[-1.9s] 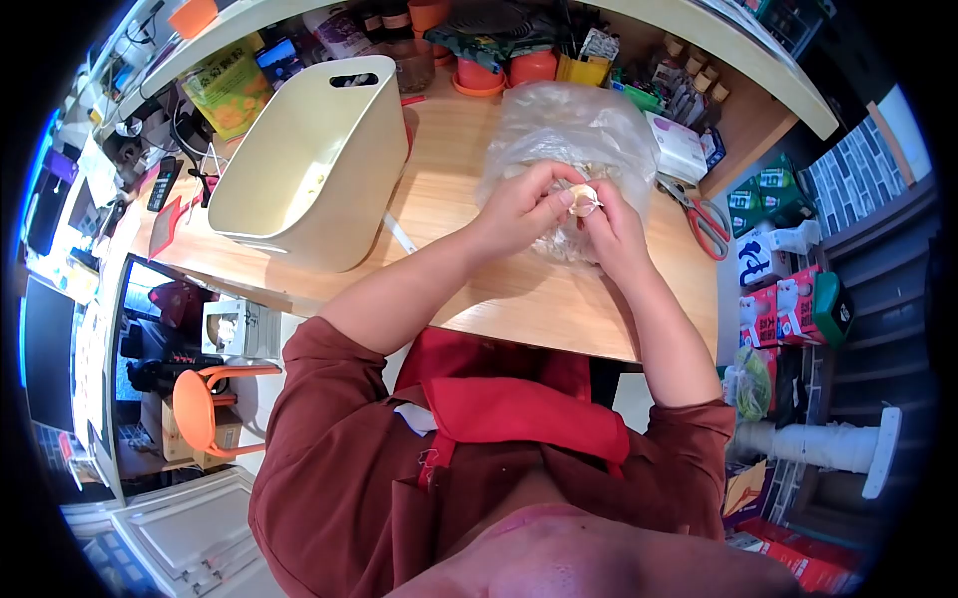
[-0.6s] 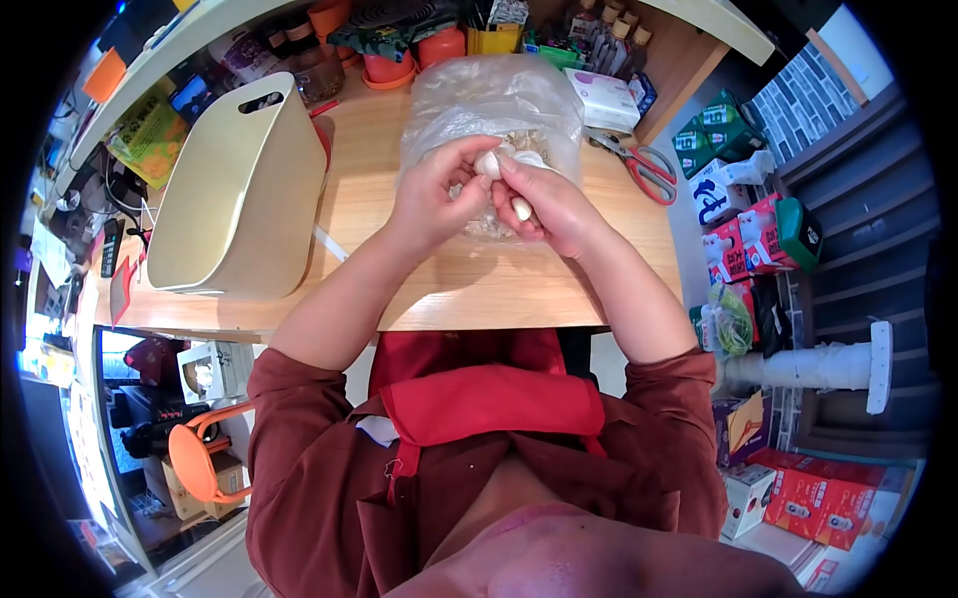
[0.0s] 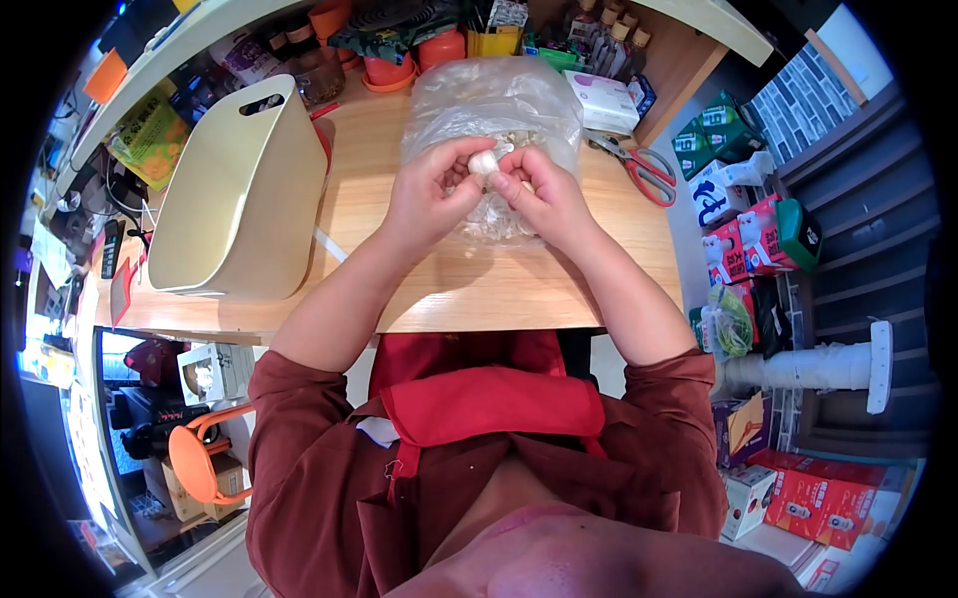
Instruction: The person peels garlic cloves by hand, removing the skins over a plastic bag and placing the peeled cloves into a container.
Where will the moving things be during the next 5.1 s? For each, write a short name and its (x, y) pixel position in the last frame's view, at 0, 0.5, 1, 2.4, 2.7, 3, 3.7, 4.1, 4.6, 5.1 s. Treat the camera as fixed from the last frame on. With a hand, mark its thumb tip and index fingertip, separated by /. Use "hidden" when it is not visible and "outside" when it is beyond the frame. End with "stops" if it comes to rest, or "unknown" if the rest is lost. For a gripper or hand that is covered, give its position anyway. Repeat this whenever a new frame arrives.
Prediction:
small bunch of garlic cloves: (484, 163) (489, 175) (496, 164) (490, 181) (490, 184) (494, 180) stops
left hand: (474, 180)/(487, 146) (477, 190)/(496, 159) (485, 189)/(496, 160) (479, 189)/(491, 173) (478, 182)/(485, 172) (483, 173)/(487, 166) (492, 177)/(499, 187) (487, 174)/(489, 189) (490, 177)/(490, 188) (481, 168)/(488, 181)
right hand: (494, 182)/(501, 176) (491, 182)/(497, 180) (493, 178)/(494, 195) (488, 204)/(501, 188) (489, 205)/(500, 191) (491, 200)/(501, 188) (497, 194)/(507, 190) (488, 194)/(501, 195) (502, 173)/(496, 197) (515, 156)/(503, 173)

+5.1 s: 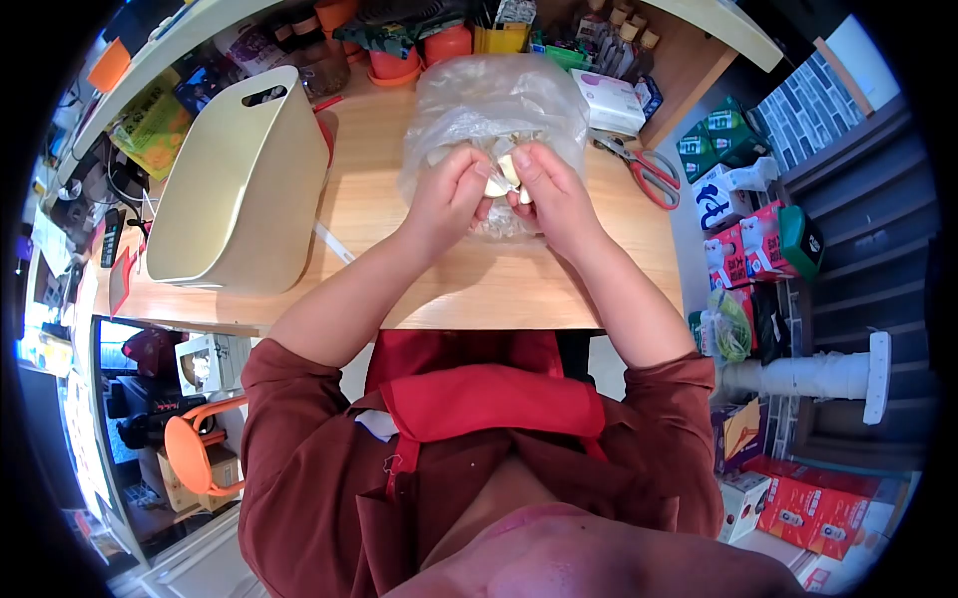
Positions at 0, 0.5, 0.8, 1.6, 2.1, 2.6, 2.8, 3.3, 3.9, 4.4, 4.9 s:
small bunch of garlic cloves: (504, 176) (497, 167) (500, 166) (500, 173) (499, 177) (497, 175) (502, 162) (545, 143) (480, 158) (512, 173) (510, 176)
left hand: (484, 166)/(491, 179) (496, 172)/(491, 170) (479, 170)/(478, 164) (486, 175)/(481, 169) (485, 181)/(484, 172) (480, 173)/(482, 163) (480, 171)/(483, 162) (471, 173)/(480, 149) (490, 177)/(495, 143) (497, 183)/(491, 172) (491, 179)/(488, 175)
right hand: (519, 154)/(506, 170) (502, 166)/(500, 165) (503, 168)/(497, 160) (502, 186)/(494, 158) (506, 189)/(497, 170) (504, 186)/(497, 165) (505, 176)/(499, 158) (547, 141)/(530, 136) (511, 166)/(502, 179) (500, 179)/(502, 169) (499, 187)/(502, 176)

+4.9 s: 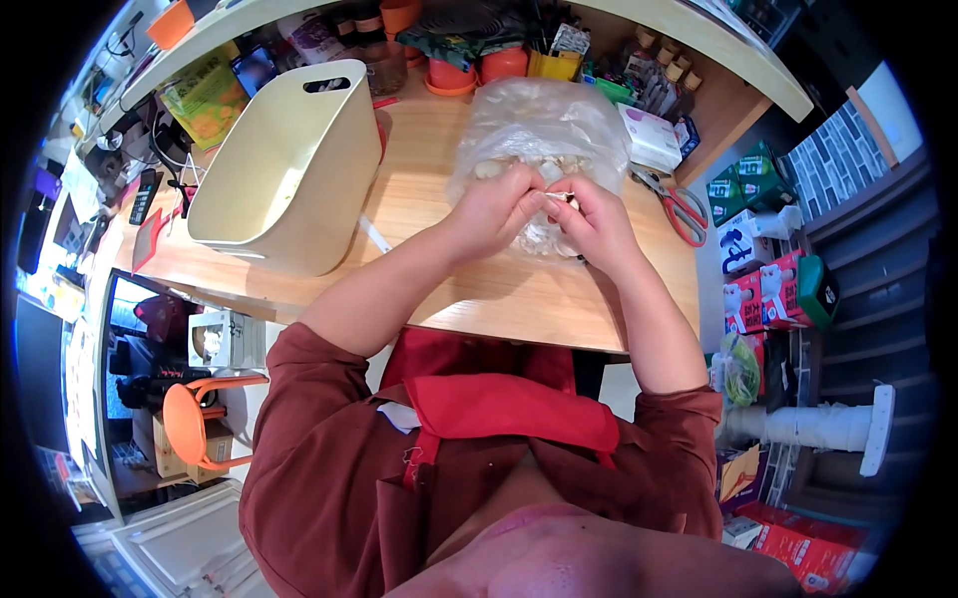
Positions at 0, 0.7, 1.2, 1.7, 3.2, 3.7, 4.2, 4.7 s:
small bunch of garlic cloves: (557, 196) (556, 198) (555, 203) (561, 201) (567, 194) (555, 195) (266, 102) hidden
left hand: (540, 196)/(537, 192) (539, 198)/(538, 197) (538, 195)/(538, 201) (539, 198)/(533, 191) (513, 177)/(523, 167) (521, 194)/(536, 163) (530, 205)/(550, 177) (527, 196)/(543, 187)
right hand: (546, 205)/(549, 195) (547, 211)/(551, 201) (547, 218)/(552, 205) (542, 213)/(546, 202) (567, 192)/(558, 182) (555, 168)/(542, 174) (238, 129)/(259, 102) (570, 227)/(565, 209)

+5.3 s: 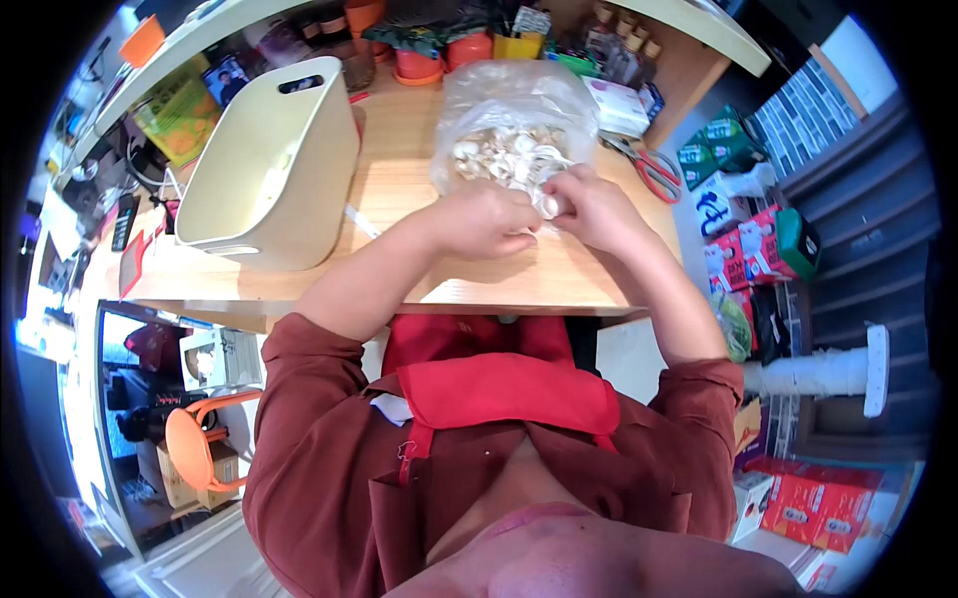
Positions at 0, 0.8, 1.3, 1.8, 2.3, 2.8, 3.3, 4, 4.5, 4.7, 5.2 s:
white garlic bulb with stem: (548, 205) (514, 168) (509, 145) (533, 169) (518, 162) (509, 163) (514, 176) (515, 177) (516, 183) (516, 181) (532, 156)
left hand: (526, 239)/(531, 231) (518, 260)/(522, 257) (519, 260)/(527, 256) (521, 178)/(526, 143) (516, 164)/(518, 146) (515, 162)/(510, 145) (509, 159)/(511, 162) (512, 162)/(511, 160) (512, 161)/(510, 164) (510, 160)/(514, 166) (521, 169)/(520, 165)
right hand: (562, 217)/(553, 188) (518, 178)/(516, 165) (510, 157)/(515, 144) (548, 152)/(535, 156) (538, 157)/(526, 156) (523, 169)/(528, 167) (517, 169)/(525, 183) (523, 165)/(522, 167) (529, 176)/(523, 161) (534, 173)/(524, 158) (534, 164)/(532, 151)

